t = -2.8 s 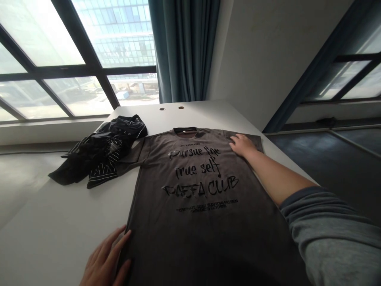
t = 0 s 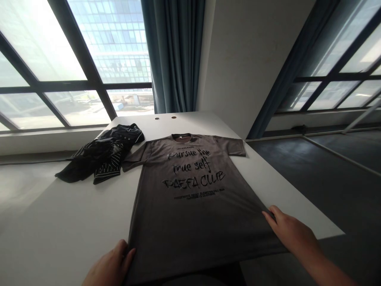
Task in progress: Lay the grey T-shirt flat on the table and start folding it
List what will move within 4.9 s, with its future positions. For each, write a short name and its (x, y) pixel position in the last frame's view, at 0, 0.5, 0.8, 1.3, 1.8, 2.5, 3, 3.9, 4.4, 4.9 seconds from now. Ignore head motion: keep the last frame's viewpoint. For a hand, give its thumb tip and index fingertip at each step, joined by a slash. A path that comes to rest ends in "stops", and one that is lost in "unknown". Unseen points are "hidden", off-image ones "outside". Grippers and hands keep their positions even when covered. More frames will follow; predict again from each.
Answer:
grey printed T-shirt: (194, 183) (194, 182) (194, 183) (195, 183) (195, 183) (195, 183) (194, 183) (196, 185) (198, 191) (197, 192)
left hand: (129, 250)/(128, 255) (123, 203)/(120, 209) (127, 165)/(125, 164) (123, 155)/(124, 155) (118, 162)/(118, 153) (114, 159)/(118, 151) (125, 152)/(123, 154) (137, 154)/(135, 151) (173, 195)/(179, 182) (179, 206)/(186, 189)
right hand: (265, 213)/(269, 218) (241, 191)/(241, 185) (197, 178)/(195, 170) (186, 176)/(183, 168) (187, 176)/(184, 169) (187, 176)/(183, 169) (187, 176)/(184, 169) (188, 175)/(185, 168) (239, 146)/(247, 147) (245, 144)/(248, 144)

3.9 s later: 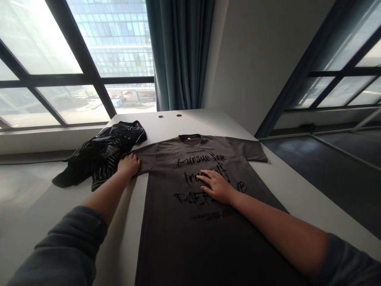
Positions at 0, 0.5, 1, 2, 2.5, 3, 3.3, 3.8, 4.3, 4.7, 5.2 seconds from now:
grey printed T-shirt: (210, 196) (207, 196) (206, 198) (208, 193) (211, 194) (215, 198) (216, 198) (213, 202) (212, 208) (211, 207) (215, 207)
left hand: (141, 159)/(138, 155) (189, 214)/(193, 196) (195, 228)/(204, 206) unknown
right hand: (202, 186)/(197, 176) (257, 150)/(266, 151) (264, 147)/(266, 146) (299, 232)/(290, 217) (314, 237)/(304, 231) (304, 223)/(300, 222) (236, 176)/(231, 167) (202, 144)/(203, 139) (202, 141)/(203, 136) (203, 140)/(204, 135) (208, 139)/(210, 135)

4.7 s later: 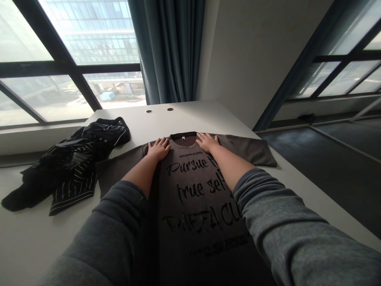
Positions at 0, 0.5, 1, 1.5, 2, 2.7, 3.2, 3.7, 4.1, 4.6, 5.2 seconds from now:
grey printed T-shirt: (206, 217) (210, 217) (210, 216) (209, 214) (212, 213) (215, 212) stops
left hand: (171, 145)/(168, 139) (155, 149)/(154, 143) (134, 161)/(134, 153) (124, 165)/(124, 157) (108, 181)/(109, 169) (104, 180)/(104, 168) (99, 175)/(96, 166) (96, 179)/(99, 170) (116, 173)/(110, 165) (135, 172)/(133, 162) (151, 170)/(147, 159)
right hand: (196, 139)/(197, 133) (202, 139)/(204, 133) (222, 138)/(224, 134) (219, 137)/(221, 131) (196, 149)/(195, 142) stops

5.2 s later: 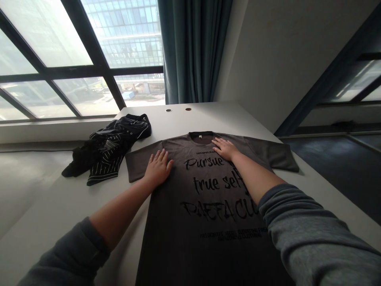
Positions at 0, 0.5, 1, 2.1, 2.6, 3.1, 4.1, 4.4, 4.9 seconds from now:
grey printed T-shirt: (226, 209) (224, 210) (222, 213) (222, 210) (221, 213) (223, 212) (220, 211) (219, 204) (217, 193)
left hand: (171, 161)/(167, 152) (171, 165)/(166, 156) (195, 145)/(191, 138) (172, 147)/(168, 142) unknown
right hand: (213, 148)/(212, 141) (213, 148)/(213, 139) (213, 147)/(215, 139) (226, 140)/(227, 135) (223, 139)/(223, 134) (214, 138)/(215, 133) (250, 140)/(254, 136) (243, 163)/(238, 156) (264, 236)/(253, 209)

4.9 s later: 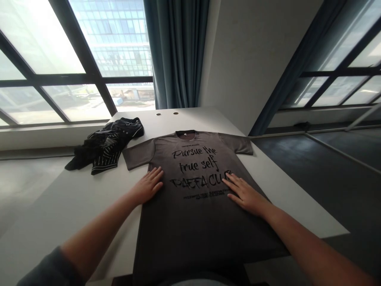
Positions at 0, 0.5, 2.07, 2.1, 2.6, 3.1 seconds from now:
left hand: (162, 183)/(163, 171) (166, 231)/(170, 208) (140, 246)/(148, 225) stops
right hand: (228, 194)/(222, 180) (236, 202)/(230, 187) (251, 152)/(249, 153) (251, 152)/(249, 153) (255, 153)/(253, 155) (244, 154)/(241, 151)

